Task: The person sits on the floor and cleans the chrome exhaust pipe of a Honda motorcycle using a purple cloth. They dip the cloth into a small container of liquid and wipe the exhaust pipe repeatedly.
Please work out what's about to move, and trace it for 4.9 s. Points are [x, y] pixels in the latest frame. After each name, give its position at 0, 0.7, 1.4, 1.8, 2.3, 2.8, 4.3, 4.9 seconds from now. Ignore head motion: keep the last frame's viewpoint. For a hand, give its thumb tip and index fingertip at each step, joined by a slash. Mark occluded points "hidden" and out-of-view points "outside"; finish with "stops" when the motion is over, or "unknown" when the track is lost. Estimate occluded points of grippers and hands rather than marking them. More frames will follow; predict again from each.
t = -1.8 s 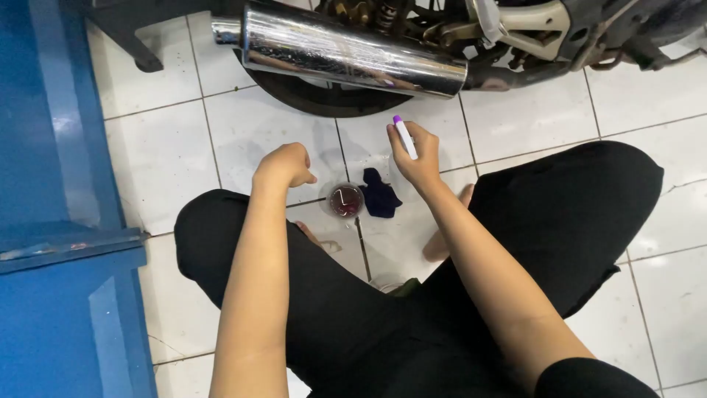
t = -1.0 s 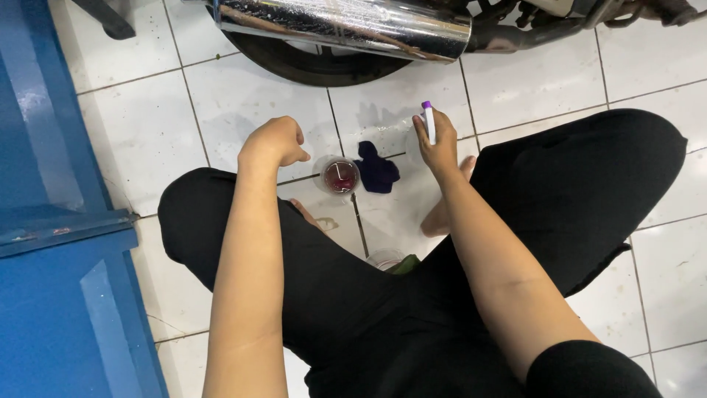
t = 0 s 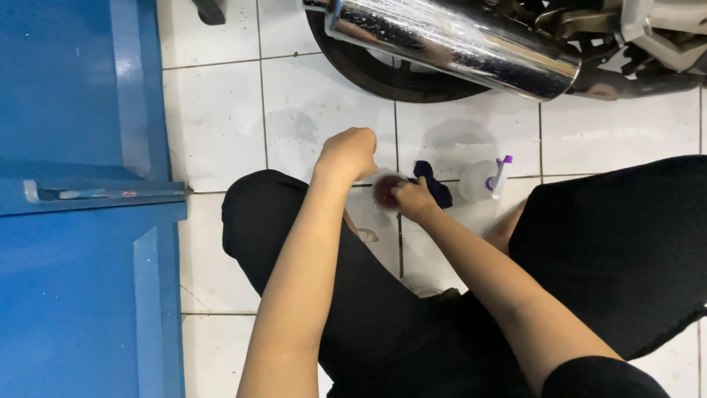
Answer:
small magenta cloth: [391, 195] [381, 190] [395, 192] [403, 191] [403, 170] [403, 108] outside outside
left hand: [366, 170]/[367, 157] [356, 157]/[367, 156] [358, 164]/[362, 158] [363, 166]/[363, 158] [354, 163]/[355, 155] [358, 162]/[359, 151] [393, 168]/[385, 157] [395, 165]/[390, 152]
right hand: [404, 201]/[397, 199] [381, 199]/[378, 185] [390, 200]/[391, 190] [397, 196]/[399, 185] [401, 179]/[398, 167] [395, 119]/[404, 98] outside outside

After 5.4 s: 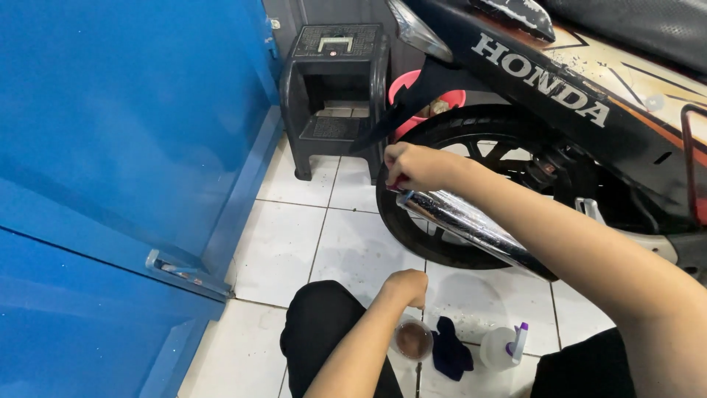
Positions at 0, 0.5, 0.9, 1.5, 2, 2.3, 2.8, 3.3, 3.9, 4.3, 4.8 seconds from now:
small magenta cloth: [398, 182] [407, 166] [414, 159] [440, 179] [447, 173] [441, 177] [430, 187] [457, 180] [464, 186] [454, 194] [468, 192]
right hand: [400, 187]/[392, 186] [408, 170]/[400, 170] [410, 164]/[405, 158] [430, 181]/[435, 174] [442, 171]/[442, 169] [434, 177]/[433, 174] [422, 186]/[420, 182] [451, 179]/[452, 176] [455, 187]/[455, 182] [454, 196]/[450, 191] [465, 191]/[462, 185]

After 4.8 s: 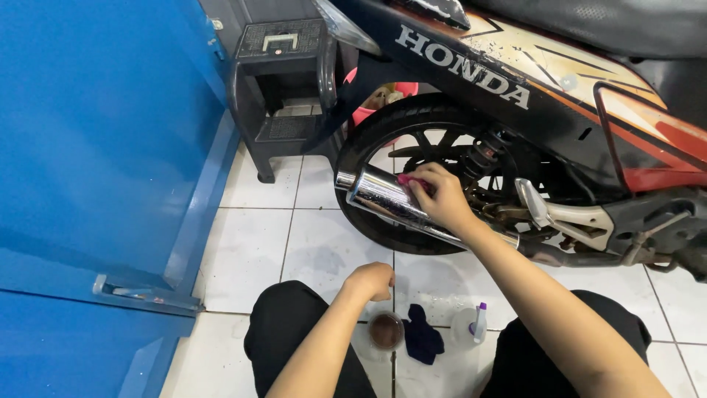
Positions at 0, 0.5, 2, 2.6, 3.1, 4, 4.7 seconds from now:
small magenta cloth: [413, 182] [416, 184] [383, 177] [372, 178] [377, 166] [399, 177] [412, 183]
left hand: [387, 297]/[389, 286] [386, 297]/[388, 286] [388, 294]/[391, 285] [388, 295]/[392, 285] [390, 295]/[391, 287] [396, 231]/[398, 225] [355, 200]/[349, 194]
right hand: [410, 182]/[407, 177] [413, 184]/[408, 181] [388, 178]/[381, 172] [376, 178]/[371, 174] [383, 167]/[378, 163] [400, 180]/[396, 174] [415, 186]/[408, 179]

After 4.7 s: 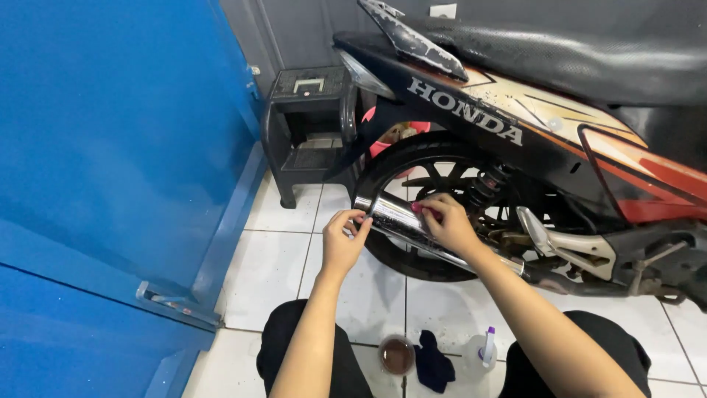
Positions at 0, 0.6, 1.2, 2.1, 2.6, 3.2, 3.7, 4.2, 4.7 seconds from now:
small magenta cloth: [422, 208] [421, 208] [415, 201] [424, 211] [421, 223] [431, 227] [438, 225] [451, 220] [434, 223]
left hand: [370, 221]/[365, 215] [380, 223]/[376, 217] stops
right hand: [424, 211]/[418, 204] [420, 210]/[417, 205] [416, 202]/[412, 199] [426, 214]/[421, 208] [423, 227]/[419, 223] [432, 231]/[430, 227] [439, 231]/[438, 226] [452, 221]/[451, 220] [432, 227]/[432, 225]

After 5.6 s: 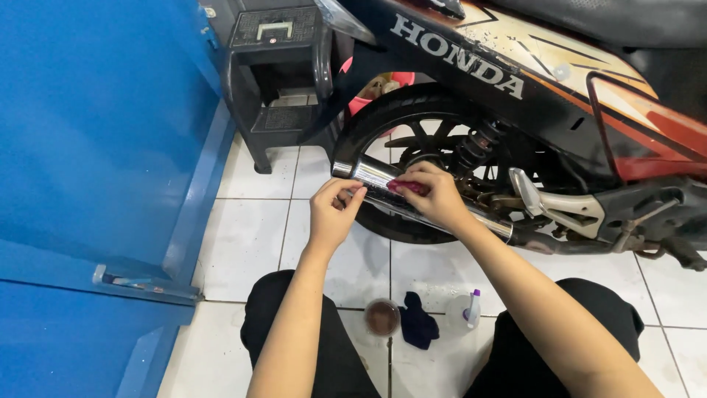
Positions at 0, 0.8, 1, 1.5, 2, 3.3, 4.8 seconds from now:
small magenta cloth: [404, 187] [406, 176] [395, 171] [377, 168] [373, 164] [375, 163] [369, 159]
left hand: [365, 188]/[362, 186] [365, 189]/[362, 187] [365, 187]/[361, 185] [363, 187]/[360, 184] [363, 188]/[361, 185] [346, 176]/[343, 173] [365, 239]/[354, 228]
right hand: [395, 189]/[395, 179] [398, 178]/[394, 171] [396, 174]/[393, 168] [366, 169]/[366, 162] [364, 164]/[361, 159] [369, 162]/[366, 158] [365, 158]/[364, 155]

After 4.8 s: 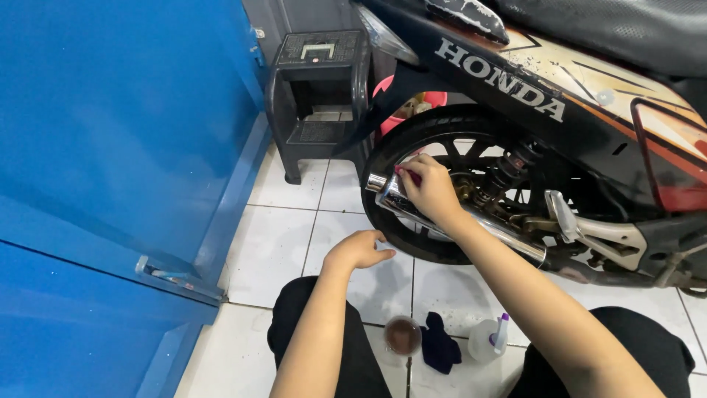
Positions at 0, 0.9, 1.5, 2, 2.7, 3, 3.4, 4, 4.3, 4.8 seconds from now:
small magenta cloth: [405, 172] [425, 180] [449, 190] [442, 195] [445, 189] [441, 187] [442, 184] [433, 179] [423, 178] [410, 167]
right hand: [401, 171]/[400, 169] [419, 180]/[416, 176] [440, 190]/[438, 185] [438, 196]/[434, 191] [437, 188]/[435, 184] [433, 188]/[429, 185] [432, 184]/[431, 182] [422, 179]/[422, 177] [415, 179]/[413, 176] [401, 167]/[399, 163]

